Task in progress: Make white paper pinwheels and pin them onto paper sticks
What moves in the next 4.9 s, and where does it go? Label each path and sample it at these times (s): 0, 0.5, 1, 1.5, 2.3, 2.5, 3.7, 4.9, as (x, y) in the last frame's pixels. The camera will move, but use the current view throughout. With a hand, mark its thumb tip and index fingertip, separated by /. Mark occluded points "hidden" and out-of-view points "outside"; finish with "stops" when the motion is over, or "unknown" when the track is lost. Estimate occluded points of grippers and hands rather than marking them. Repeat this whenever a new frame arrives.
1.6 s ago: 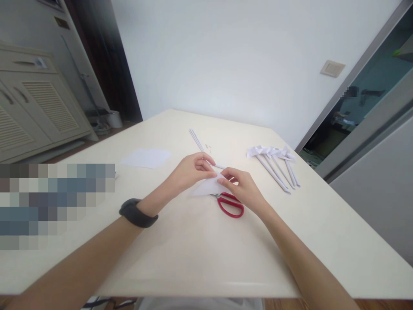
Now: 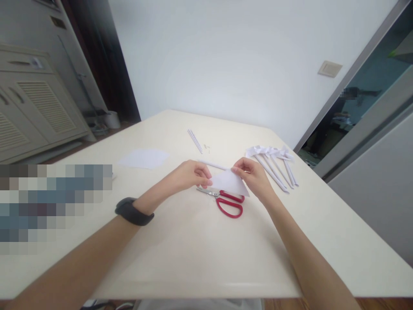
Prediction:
white paper square: (228, 183) (225, 176) (221, 173) (214, 182) (220, 172) (219, 173) (214, 178) (220, 172)
left hand: (213, 183)/(210, 182) (224, 175)/(229, 171) (220, 172)/(226, 171) (213, 183)/(211, 186) (215, 178)/(213, 179) (215, 175)/(212, 177) (212, 167)/(213, 169) (215, 173)/(214, 175)
right hand: (235, 169)/(235, 172) (238, 164)/(238, 169) (235, 164)/(234, 171) (225, 181)/(227, 183) (228, 173)/(233, 177) (228, 173)/(234, 177) (223, 178)/(230, 182) (229, 172)/(234, 177)

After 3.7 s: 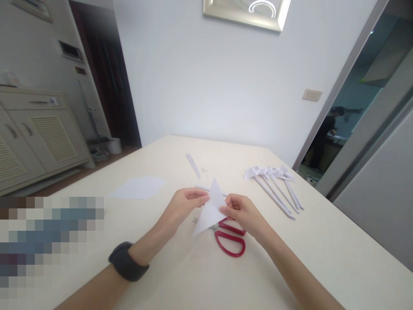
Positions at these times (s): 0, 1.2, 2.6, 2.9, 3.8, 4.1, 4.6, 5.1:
white paper square: (213, 209) (219, 201) (220, 196) (221, 196) (224, 193) (224, 193) (223, 194) (219, 202)
left hand: (210, 196)/(211, 197) (214, 203)/(213, 204) (213, 205)/(210, 208) (216, 206)/(212, 208) (214, 210)/(211, 213) (213, 210)/(210, 214) (212, 217)/(208, 218) (214, 215)/(217, 211)
right hand: (222, 209)/(230, 213) (228, 201)/(233, 206) (228, 200)/(232, 204) (229, 199)/(234, 204) (233, 197)/(237, 201) (233, 197)/(237, 201) (232, 197)/(237, 202) (227, 205)/(233, 208)

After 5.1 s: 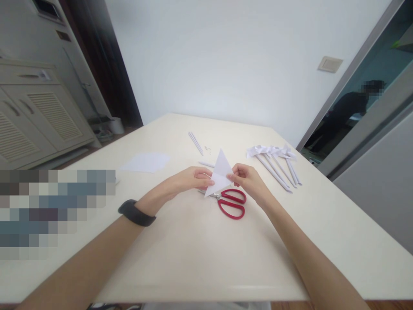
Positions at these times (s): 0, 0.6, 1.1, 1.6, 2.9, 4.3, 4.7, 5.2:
white paper square: (221, 174) (212, 174) (213, 178) (215, 177) (226, 194) (207, 193) (213, 200) (212, 197)
left hand: (216, 184)/(219, 182) (214, 174)/(217, 173) (217, 180)/(220, 177) (210, 173)/(213, 175) (221, 190)/(219, 192) (207, 184)/(207, 187) (213, 190)/(216, 193) (213, 187)/(213, 190)
right hand: (228, 176)/(234, 179) (227, 176)/(228, 180) (224, 179)/(225, 182) (226, 178)/(229, 182) (221, 186)/(222, 187) (240, 180)/(240, 182) (222, 191)/(221, 193) (235, 188)/(237, 191)

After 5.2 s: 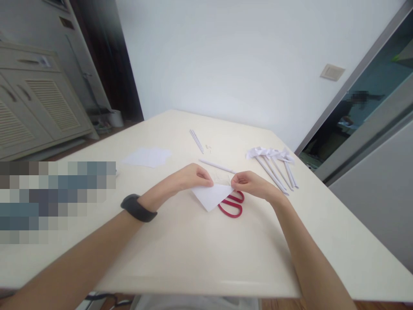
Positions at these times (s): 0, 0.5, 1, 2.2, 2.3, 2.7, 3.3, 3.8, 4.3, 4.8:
white paper square: (211, 195) (212, 196) (216, 198) (222, 187) (222, 188) (223, 189) (221, 172) (219, 186) (220, 180) (221, 175)
left hand: (213, 185)/(212, 188) (213, 185)/(213, 188) (216, 186)/(215, 189) (212, 191)/(222, 176) (212, 191)/(223, 179) (213, 191)/(223, 182) (215, 171)/(218, 181) (213, 180)/(218, 178) (219, 175)/(219, 165) (220, 177)/(221, 170)
right hand: (234, 188)/(235, 191) (227, 182)/(226, 186) (225, 189)/(226, 191) (232, 182)/(232, 185) (233, 181)/(232, 184) (232, 181)/(232, 184) (236, 168)/(230, 179) (228, 181)/(225, 185) (225, 181)/(222, 177) (226, 176)/(222, 173)

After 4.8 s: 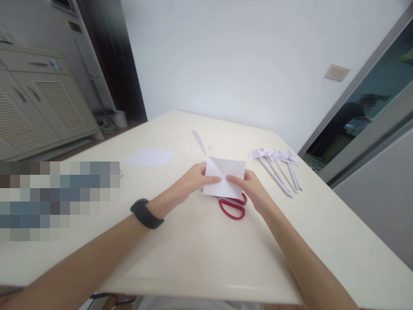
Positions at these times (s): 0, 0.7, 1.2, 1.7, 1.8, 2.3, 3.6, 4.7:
white paper square: (224, 177) (224, 179) (223, 174) (224, 174) (221, 178) (217, 178) (217, 185) (223, 181)
left hand: (223, 179)/(224, 172) (222, 179)/(223, 173) (221, 169)/(223, 161) (219, 169)/(222, 166) (218, 170)/(221, 169) (208, 156)/(221, 163) (219, 174)/(221, 175) (224, 172)/(226, 163)
right hand: (229, 178)/(225, 175) (231, 177)/(226, 173) (235, 180)/(227, 173) (238, 179)/(228, 164) (238, 180)/(226, 167) (232, 191)/(220, 177) (226, 183)/(225, 185) (233, 174)/(227, 182)

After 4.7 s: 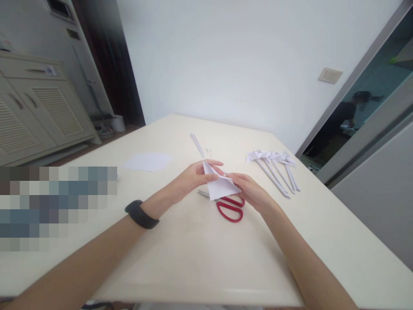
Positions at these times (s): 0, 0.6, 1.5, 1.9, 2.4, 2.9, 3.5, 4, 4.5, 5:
white paper square: (219, 183) (222, 182) (209, 168) (208, 163) (199, 148) (221, 168) (213, 149) (195, 128) (202, 138) (203, 142)
red-handled scissors: (225, 204) (225, 204) (225, 204) (223, 202) (245, 177) (252, 166) (251, 165) (236, 177) (223, 189) (221, 187)
left hand: (221, 174)/(223, 166) (218, 177)/(221, 169) (204, 168)/(206, 168) (198, 169)/(202, 169) (191, 153)/(192, 154) (208, 169)/(212, 171) (194, 146)/(186, 160) (172, 131)/(168, 150) (181, 138)/(174, 155) (187, 142)/(177, 156)
right hand: (229, 176)/(224, 183) (230, 179)/(225, 177) (230, 188)/(233, 192) (227, 203)/(231, 201) (243, 180)/(246, 180) (242, 168)/(247, 168) (245, 162)/(246, 174) (237, 170)/(223, 189) (219, 180)/(207, 203) (220, 179)/(207, 199)

